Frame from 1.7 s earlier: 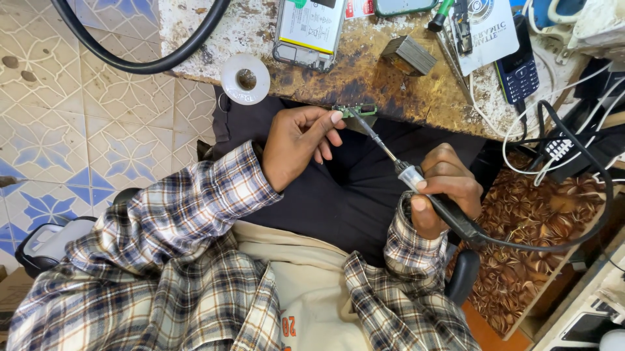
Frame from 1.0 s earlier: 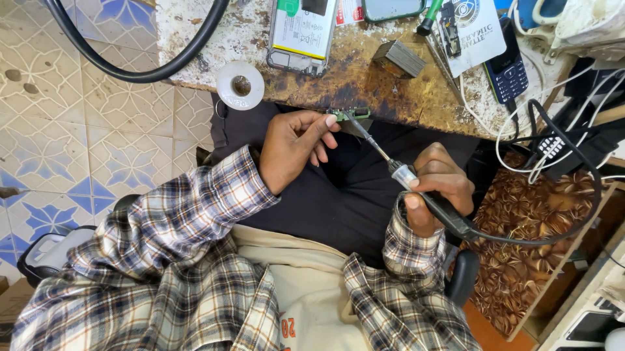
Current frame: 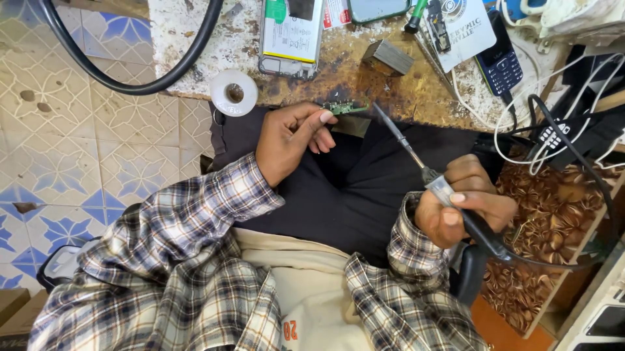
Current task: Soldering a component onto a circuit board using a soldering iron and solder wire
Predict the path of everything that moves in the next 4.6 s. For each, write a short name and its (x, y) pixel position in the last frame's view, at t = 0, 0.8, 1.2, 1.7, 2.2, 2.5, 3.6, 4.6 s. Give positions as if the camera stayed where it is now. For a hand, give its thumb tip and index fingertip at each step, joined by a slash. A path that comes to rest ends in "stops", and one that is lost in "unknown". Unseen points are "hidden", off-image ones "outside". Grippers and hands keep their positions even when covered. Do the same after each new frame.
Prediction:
black-handled soldering iron: (442, 192) (416, 179) (411, 174) (411, 174) (418, 193) (447, 248) (411, 185) (405, 180)
small green circuit board: (345, 108) (345, 113) (344, 113) (342, 113) (346, 122) (359, 147) (342, 112) (342, 112)
left hand: (327, 112)/(337, 124) (327, 113)/(331, 131) (326, 114)/(328, 130) (326, 114)/(327, 130) (330, 128)/(331, 145) (330, 142)/(328, 161) (322, 113)/(325, 131) (321, 113)/(326, 130)
right hand: (453, 209)/(463, 199) (422, 201)/(428, 186) (417, 193)/(423, 181) (416, 192)/(423, 180) (424, 218)/(427, 205) (460, 262)/(461, 258) (416, 208)/(424, 194) (410, 200)/(418, 188)

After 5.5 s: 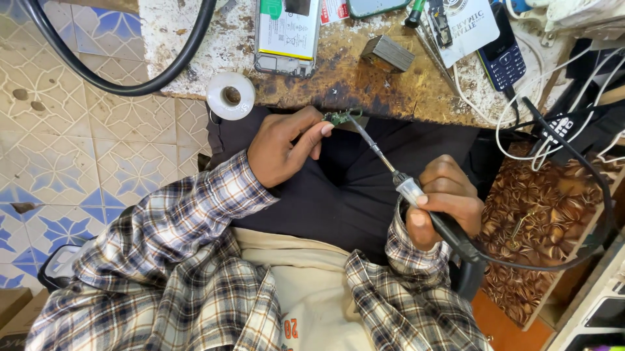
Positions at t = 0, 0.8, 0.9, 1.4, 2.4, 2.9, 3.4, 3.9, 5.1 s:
black-handled soldering iron: (411, 192) (457, 240) (457, 238) (435, 223) (391, 188) (390, 186) (421, 245) (457, 255) (437, 168)
small green circuit board: (342, 117) (335, 104) (337, 102) (338, 108) (339, 110) (338, 110) (354, 140) (343, 109) (340, 117)
left hand: (327, 124)/(327, 140) (320, 107)/(322, 127) (321, 107)/(323, 126) (320, 111)/(323, 127) (316, 109)/(324, 128) (318, 111)/(324, 128) (332, 148)/(328, 167) (325, 113)/(331, 130) (325, 119)/(324, 138)
right hand: (414, 212)/(420, 200) (468, 264)/(479, 254) (466, 268)/(472, 251) (443, 247)/(448, 236) (390, 210)/(394, 196) (390, 208)/(392, 194) (424, 270)/(426, 255) (467, 296)/(473, 273) (465, 180)/(456, 172)

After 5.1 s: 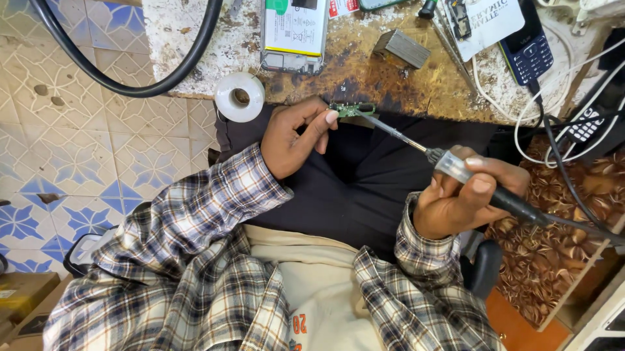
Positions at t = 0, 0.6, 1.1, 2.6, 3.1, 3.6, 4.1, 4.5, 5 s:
black-handled soldering iron: (452, 167) (451, 164) (452, 161) (440, 168) (428, 171) (420, 169) (417, 167) (417, 167) (422, 167)
white solder wire spool: (239, 98) (239, 98) (239, 98) (309, 87) (329, 97) (330, 98) (333, 99) stops
left hand: (334, 113)/(333, 133) (328, 107)/(344, 117) (329, 118)/(349, 114) (322, 92)/(317, 56) (334, 105)/(346, 72) (334, 107)/(347, 79) stops
right hand: (483, 180)/(473, 170) (475, 182)/(470, 169) (479, 176)/(474, 166) (458, 184)/(467, 172) (438, 191)/(448, 175) (426, 189)/(436, 175) (424, 188)/(432, 174) (423, 187)/(432, 174) (429, 187)/(437, 173)

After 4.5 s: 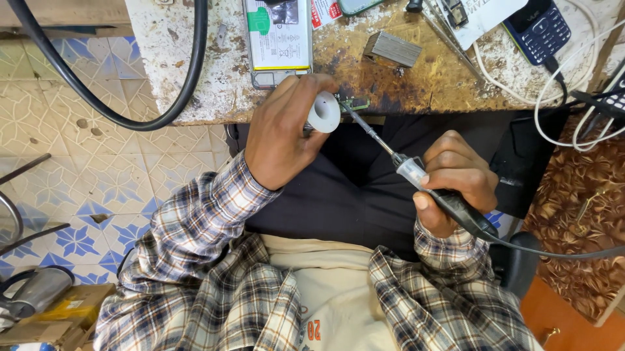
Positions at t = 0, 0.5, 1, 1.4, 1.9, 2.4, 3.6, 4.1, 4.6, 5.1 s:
black-handled soldering iron: (412, 173) (418, 172) (417, 171) (423, 166) (424, 164) (430, 158) (442, 163) (452, 163) (455, 165) (494, 183)
small green circuit board: (350, 105) (350, 105) (350, 105) (350, 105) (350, 105) (350, 105) (350, 105) (350, 105) (349, 105) (351, 121)
white solder wire spool: (322, 112) (323, 113) (323, 114) (325, 113) (328, 114) (328, 114) (111, 47) (154, 43) stops
left hand: (324, 119)/(332, 93) (325, 120)/(331, 93) (327, 119)/(332, 92) (327, 117)/(333, 93) (329, 116)/(335, 94) (319, 118)/(335, 92) (147, 53)/(103, 6) (176, 75)/(134, 21) (333, 110)/(328, 93) (340, 138)/(329, 133)
right hand: (420, 194)/(429, 178) (425, 193)/(435, 177) (426, 190)/(436, 174) (435, 183)/(446, 168) (437, 181)/(448, 167) (447, 169)/(460, 157) (463, 177)/(471, 164) (476, 177)/(487, 165) (478, 177)/(488, 165) (521, 205)/(518, 189)

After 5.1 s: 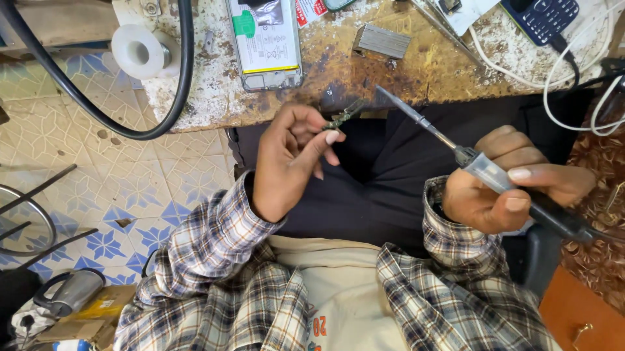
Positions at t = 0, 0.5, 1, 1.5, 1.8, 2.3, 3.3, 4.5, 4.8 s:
black-handled soldering iron: (489, 174) (453, 181) (442, 185) (434, 183) (431, 180) (431, 178) (558, 264) (431, 181) (428, 179)
left hand: (333, 134)/(322, 130) (341, 135)/(346, 145) (330, 134)/(322, 150) (329, 133)/(316, 152) (329, 132)/(317, 152) (328, 131)/(320, 148) (329, 116)/(331, 129) (332, 125)/(319, 136) (332, 126)/(319, 135)
right hand: (517, 195)/(517, 178) (471, 197)/(486, 185) (452, 206)/(464, 192) (443, 204)/(455, 194) (440, 200)/(451, 190) (443, 199)/(453, 186) (594, 304)/(562, 260) (446, 201)/(456, 183) (445, 200)/(455, 181)

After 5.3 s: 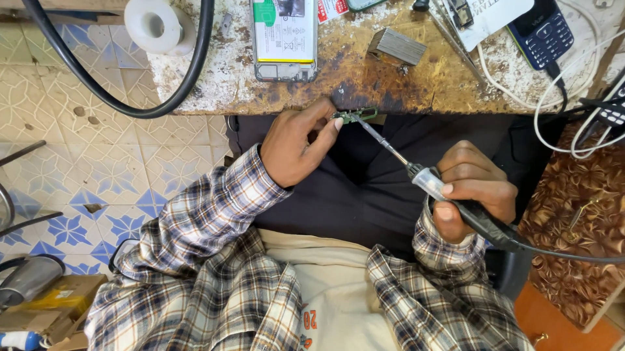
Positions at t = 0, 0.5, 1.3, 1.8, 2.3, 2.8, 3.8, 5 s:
black-handled soldering iron: (430, 183) (433, 185) (492, 193) (497, 186) (488, 185) (484, 188) (438, 156) hidden
small green circuit board: (354, 116) (355, 116) (360, 118) (362, 198) (354, 208) (339, 105) (334, 118) (333, 115)
left hand: (339, 122)/(325, 130) (340, 122)/(324, 131) (338, 124)/(337, 131) (337, 170)/(335, 172) (335, 176)/(329, 181) (323, 126)/(325, 133) (314, 128)/(300, 138) (313, 129)/(314, 133)
right hand: (441, 204)/(445, 190) (446, 205)/(450, 192) (516, 219)/(518, 200) (513, 217)/(518, 197) (505, 212)/(512, 195) (512, 207)/(514, 192) (446, 171)/(455, 155) outside

